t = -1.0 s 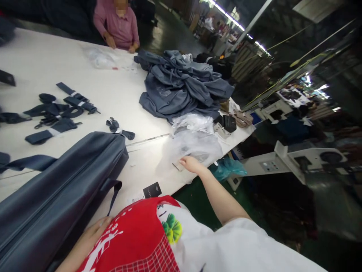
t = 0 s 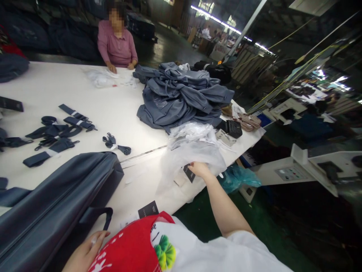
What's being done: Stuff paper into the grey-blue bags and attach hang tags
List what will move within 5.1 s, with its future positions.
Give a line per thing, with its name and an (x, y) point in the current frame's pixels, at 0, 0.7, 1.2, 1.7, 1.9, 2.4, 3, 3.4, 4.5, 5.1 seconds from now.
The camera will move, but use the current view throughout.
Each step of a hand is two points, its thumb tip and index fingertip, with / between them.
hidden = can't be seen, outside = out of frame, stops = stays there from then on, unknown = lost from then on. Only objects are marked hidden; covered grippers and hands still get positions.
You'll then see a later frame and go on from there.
bunch of black and white hang tags: (186, 175) (132, 224) (109, 209) (113, 191) (108, 200) (130, 204) (116, 237) (95, 261) (95, 250) (80, 253)
crumpled white paper scrap: (95, 241) hidden hidden outside outside outside outside outside outside outside
left hand: (103, 232)/(110, 237) (108, 257)/(105, 221) (74, 227)/(90, 214) (74, 216)/(105, 207) (91, 234)/(106, 224) (53, 243)/(73, 227) (17, 232)/(74, 232) outside/(77, 235) outside outside/(62, 241)
right hand: (189, 166)/(190, 168) (143, 217)/(146, 217) (119, 222)/(112, 196) (106, 212)/(107, 178) (106, 222)/(100, 190) (121, 212)/(116, 199) (103, 252)/(107, 237) outside/(76, 266) (74, 262)/(70, 223) (68, 244)/(88, 244)

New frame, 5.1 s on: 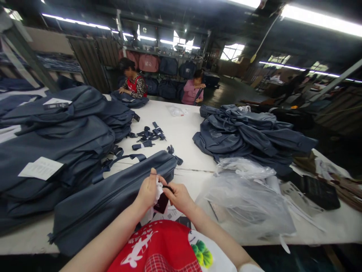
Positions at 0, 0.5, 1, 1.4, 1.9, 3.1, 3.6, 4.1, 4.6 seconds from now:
grey-blue duffel bag: (113, 198) (113, 198) (113, 198) (113, 198) (113, 198) (126, 180) (124, 178) (116, 180) (113, 184)
bunch of black and white hang tags: (161, 202) (137, 234) outside outside (83, 262) hidden (98, 212) (100, 209) (109, 202)
crumpled white paper scrap: (157, 193) (130, 226) outside outside outside hidden (89, 198) (84, 199) (71, 206)
left hand: (153, 169)/(165, 185) (159, 206)/(156, 216) (108, 257)/(110, 257) (88, 267)/(95, 263) (85, 248)/(92, 246) (110, 210)/(114, 212) (91, 183)/(95, 192) (89, 182)/(90, 189) unknown
right hand: (163, 190)/(168, 198) (162, 188)/(162, 193) (128, 204)/(129, 208) (108, 226)/(111, 230) unknown

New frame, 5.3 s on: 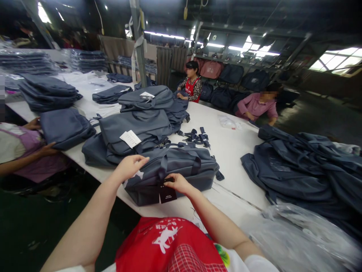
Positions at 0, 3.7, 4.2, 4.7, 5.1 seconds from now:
grey-blue duffel bag: (173, 174) hidden hidden (156, 89) (156, 89)
grey-blue duffel bag: hidden (296, 173) (288, 170) (269, 170) (202, 173)
crumpled white paper scrap: (137, 174) hidden hidden (182, 187) hidden
right hand: (165, 184)/(164, 182) (327, 198)/(330, 203) (324, 179)/(318, 180) (280, 171)/(283, 176) (176, 210)/(183, 211)

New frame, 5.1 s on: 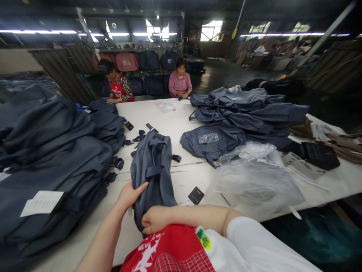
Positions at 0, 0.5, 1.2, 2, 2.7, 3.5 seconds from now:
grey-blue duffel bag: (153, 178) (126, 203) (126, 209) (151, 202) (146, 209) (133, 216)
crumpled white paper scrap: hidden hidden (83, 228) hidden hidden (88, 246)
left hand: (146, 183)/(141, 183) (128, 202)/(122, 207) (94, 252)/(106, 232) (155, 183)/(161, 182) (147, 187)/(150, 183) (80, 236)/(88, 218)
right hand: (145, 237)/(151, 231) (147, 216)/(158, 212) (158, 180)/(149, 169) (164, 184)/(162, 182) (164, 184)/(164, 183) (121, 227)/(116, 203)

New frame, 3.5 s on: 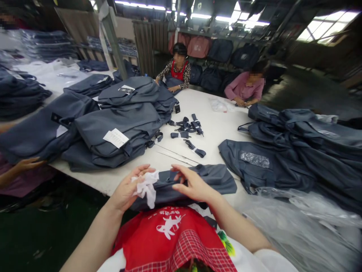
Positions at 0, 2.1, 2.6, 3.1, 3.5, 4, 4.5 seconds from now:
grey-blue duffel bag: (184, 187) (176, 170) (177, 167) (177, 164) (174, 171) (174, 184) (171, 187)
bundled grey-blue shoulder strap: (195, 148) hidden (191, 141) (190, 144) (150, 190) (148, 198) (148, 195)
left hand: (146, 176)/(148, 166) (163, 158)/(162, 158) unknown
right hand: (174, 189)/(172, 168) (166, 186)/(164, 187) (192, 141)/(193, 141) (184, 141)/(184, 140) (157, 179)/(156, 180) (162, 199)/(162, 196) unknown

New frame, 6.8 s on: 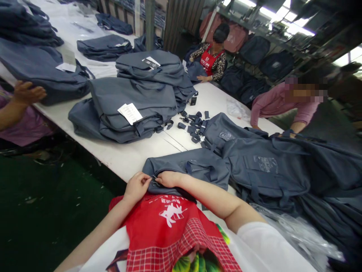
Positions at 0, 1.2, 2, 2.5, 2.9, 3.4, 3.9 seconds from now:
grey-blue duffel bag: (187, 174) (191, 172) (183, 175) (192, 186) (196, 182) (220, 195) (203, 186)
left hand: (150, 178)/(149, 178) (175, 145)/(174, 142) (162, 136)/(160, 131) unknown
right hand: (156, 181)/(160, 182) (176, 178)/(178, 170) (205, 194)/(208, 189) (225, 211)/(226, 192) (231, 204)/(230, 196) (224, 221)/(228, 200) (223, 191)/(229, 172)

